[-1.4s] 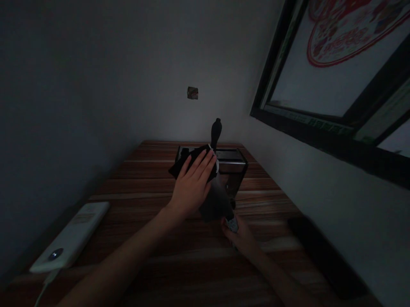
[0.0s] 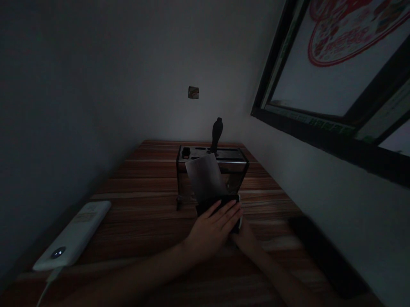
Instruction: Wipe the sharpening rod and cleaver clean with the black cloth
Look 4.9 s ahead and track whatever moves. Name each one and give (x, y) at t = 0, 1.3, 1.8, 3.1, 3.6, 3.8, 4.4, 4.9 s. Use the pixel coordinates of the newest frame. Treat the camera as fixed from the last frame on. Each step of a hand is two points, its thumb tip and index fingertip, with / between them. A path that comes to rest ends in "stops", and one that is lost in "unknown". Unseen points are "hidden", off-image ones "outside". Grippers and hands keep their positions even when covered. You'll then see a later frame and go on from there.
black cloth with white edge: (219, 210) (192, 159) (205, 170) (215, 197) (200, 165) (196, 159) (165, 160) (173, 202)
steel cleaver: (211, 188) (216, 196) (217, 201) (207, 178) (218, 196) (216, 196) (210, 195) (214, 193)
left hand: (231, 228)/(243, 213) (209, 175)/(216, 155) (216, 190)/(226, 172) (227, 216)/(239, 198) (215, 182)/(226, 164) (212, 173)/(220, 155) (151, 152)/(155, 149) (163, 193)/(168, 188)
right hand: (227, 230)/(223, 216) (224, 224)/(224, 223) (224, 225)/(224, 223) (225, 227)/(222, 215) (223, 224)/(223, 221) (223, 224)/(223, 221) (222, 225)/(223, 223) (223, 229)/(226, 224)

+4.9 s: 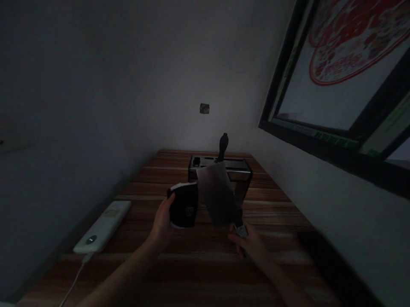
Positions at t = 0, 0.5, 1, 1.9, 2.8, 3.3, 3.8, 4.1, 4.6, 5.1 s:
black cloth with white edge: (183, 205) (201, 229) (202, 232) (202, 233) (193, 206) (231, 206) (231, 211) (229, 204) (219, 166) (217, 162)
steel cleaver: (220, 200) (238, 197) (230, 192) (226, 191) (225, 191) (223, 183) (223, 182) (222, 182) (228, 197) (228, 195)
left hand: (175, 196)/(180, 192) (195, 214)/(198, 211) (197, 215)/(200, 212) (198, 216)/(202, 214) (193, 204)/(190, 194) (231, 223)/(249, 210) (234, 233)/(248, 217) (235, 223)/(248, 208) (228, 184)/(238, 168) (227, 178)/(235, 162)
right hand: (228, 233)/(232, 230) (255, 231)/(242, 228) (239, 227)/(243, 217) (218, 219)/(222, 220) (217, 223)/(220, 224) (220, 228)/(218, 215) unknown

